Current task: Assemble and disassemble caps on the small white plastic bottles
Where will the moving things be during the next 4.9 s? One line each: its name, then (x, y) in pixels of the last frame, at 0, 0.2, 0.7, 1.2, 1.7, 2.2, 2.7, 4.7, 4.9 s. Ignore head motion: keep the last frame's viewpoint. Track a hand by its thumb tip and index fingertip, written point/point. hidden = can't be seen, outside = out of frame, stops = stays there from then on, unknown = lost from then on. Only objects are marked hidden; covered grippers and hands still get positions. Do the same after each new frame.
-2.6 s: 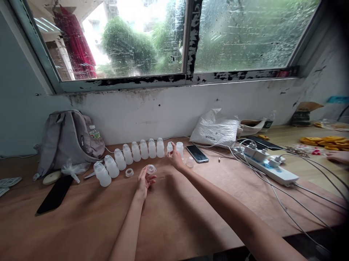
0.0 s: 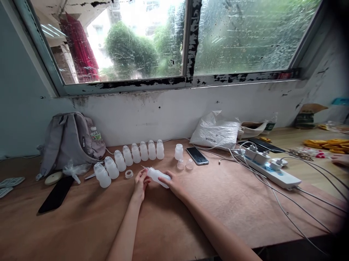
white plastic baby bottle: (160, 178) (160, 179) (159, 180) (160, 179) (160, 178) (162, 182) (157, 186) (154, 179) (154, 179)
white screw ring with nipple: (151, 172) (150, 173) (148, 176) (150, 174) (151, 174) (152, 173) (147, 179) (151, 166) (152, 165)
left hand: (147, 170)/(147, 170) (147, 171)/(147, 172) (146, 171)/(145, 177) (147, 171)/(144, 169) (148, 171)/(144, 168) (151, 174)/(148, 166) (150, 173)/(152, 172) (154, 173)/(156, 173) (154, 173)/(156, 172)
right hand: (161, 178)/(161, 178) (160, 179)/(161, 178) (157, 184)/(159, 175) (159, 180)/(162, 178) (159, 181)/(161, 177) (162, 176)/(163, 180) (154, 189)/(156, 183) unknown

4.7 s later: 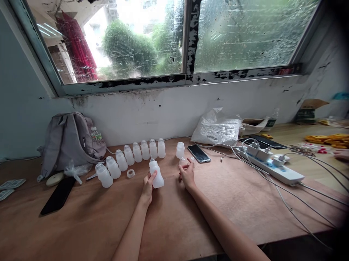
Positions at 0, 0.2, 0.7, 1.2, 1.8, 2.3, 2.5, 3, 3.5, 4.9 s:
white screw ring with nipple: (153, 165) (154, 164) (165, 169) (166, 170) (167, 170) (167, 172) (168, 171) (167, 171) (167, 173) (167, 166)
clear plastic dome cap: hidden (183, 162) (180, 163) (174, 162) (175, 162) (173, 165) (171, 168) (170, 168) (169, 172) (168, 163)
left hand: (156, 172)/(158, 171) (156, 172)/(158, 171) (163, 177)/(159, 170) (163, 177)/(160, 172) (164, 178)/(161, 173) (164, 178)/(162, 173) (164, 179)/(162, 173) (164, 179)/(162, 173) (163, 179)/(160, 174) (160, 177)/(158, 169)

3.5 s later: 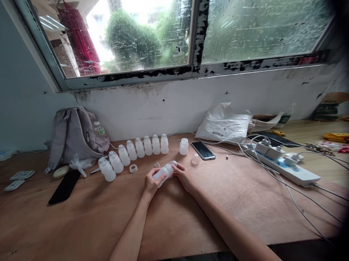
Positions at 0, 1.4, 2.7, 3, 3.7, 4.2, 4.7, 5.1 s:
white plastic baby bottle: (162, 176) (165, 171) (173, 146) stops
white screw ring with nipple: (169, 169) (170, 162) (173, 138) stops
white screw ring: (133, 168) (133, 168) (133, 168) (132, 169) (154, 165) (163, 176) stops
clear silicone nipple: (157, 165) hidden hidden hidden (161, 174) (169, 174) (164, 176) (164, 176)
clear plastic dome cap: (172, 167) (171, 159) (173, 136) stops
left hand: (165, 175)/(162, 170) (162, 173)/(160, 165) (147, 172)/(147, 166) (143, 172)/(140, 164) (154, 169)/(154, 166) (166, 179)/(163, 173) stops
right hand: (173, 166)/(169, 163) (171, 155)/(170, 155) (157, 161)/(156, 159) (160, 167)/(159, 166) (166, 179)/(162, 170) (173, 174)/(167, 166) (164, 174)/(163, 175) (165, 174)/(162, 175)

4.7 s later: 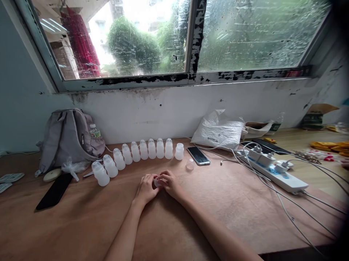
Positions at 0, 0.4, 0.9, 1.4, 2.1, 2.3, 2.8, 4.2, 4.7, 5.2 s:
white plastic baby bottle: (179, 152) (179, 152) (179, 152) (179, 152) (179, 152) (179, 152) (179, 152) (174, 165) (164, 174) (162, 178)
white screw ring: (156, 183) (156, 183) (161, 179) (160, 179) (163, 179) (164, 179) (161, 180) (148, 174) (148, 174) (152, 175)
clear silicone nipple: (159, 181) (158, 181) (159, 179) (160, 178) (162, 179) (163, 179) (159, 178) (146, 174) (146, 174) hidden
left hand: (160, 186)/(159, 178) (160, 186)/(160, 178) (160, 181)/(161, 175) (159, 179)/(159, 179) (161, 183)/(163, 181) (161, 183)/(163, 181) (158, 175)/(154, 171) (145, 170)/(147, 175) (145, 169)/(147, 176) (151, 171)/(151, 175)
right hand: (159, 180)/(157, 181) (159, 180)/(156, 180) (164, 173)/(160, 174) (160, 179)/(160, 178) (164, 179)/(166, 178) (164, 179)/(165, 178) (163, 178)/(163, 177) (174, 158)/(175, 159) (162, 181)/(164, 168) (163, 182)/(161, 172)

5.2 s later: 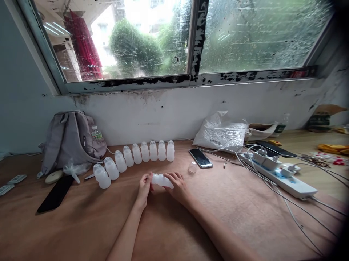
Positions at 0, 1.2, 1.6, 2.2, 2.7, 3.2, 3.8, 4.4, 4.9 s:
white plastic baby bottle: (164, 181) (163, 180) (162, 182) (164, 187) (160, 190) (162, 194) (157, 181) (160, 184) (160, 184)
white screw ring: (154, 178) (154, 176) (153, 177) (155, 177) (151, 182) (151, 184) (151, 168) (167, 174) (169, 175)
clear silicone nipple: hidden hidden hidden hidden (145, 178) (145, 179) (148, 163) (170, 170) (172, 173)
clear plastic dome cap: (192, 168) (192, 168) (192, 168) (192, 168) (192, 168) (192, 168) (187, 168) (181, 167) (172, 173)
left hand: (153, 174)/(153, 178) (150, 174)/(148, 170) (150, 174)/(148, 171) (151, 173)/(151, 171) (154, 178)/(152, 174) (155, 178)/(153, 176) (152, 174)/(156, 172) (163, 180)/(162, 176) (165, 183)/(164, 178)
right hand: (165, 186)/(163, 175) (164, 184)/(162, 173) (163, 186)/(161, 174) (162, 184)/(160, 184) (157, 196)/(157, 185) (158, 187)/(158, 188) (183, 168)/(182, 161) (186, 164)/(185, 164) (177, 169)/(176, 168)

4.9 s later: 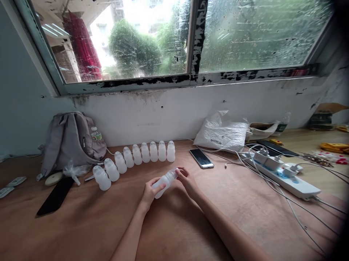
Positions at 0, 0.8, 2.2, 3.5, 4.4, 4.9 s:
white plastic baby bottle: (161, 186) (161, 189) (179, 152) (179, 154) (179, 154) (176, 166)
white screw ring: (170, 177) (169, 180) (180, 145) (180, 146) (180, 146) (179, 157)
clear plastic dome cap: (173, 174) (171, 178) (181, 143) (180, 144) (180, 144) (181, 153)
left hand: (165, 184)/(164, 179) (165, 187)/(163, 182) (155, 181)/(155, 176) (158, 183)/(151, 174) (158, 184)/(152, 175) (157, 180)/(151, 170)
right hand: (177, 170)/(176, 170) (174, 174)/(175, 175) (177, 159)/(180, 155) (185, 169)/(183, 165) (182, 149)/(180, 140) (182, 154)/(183, 150)

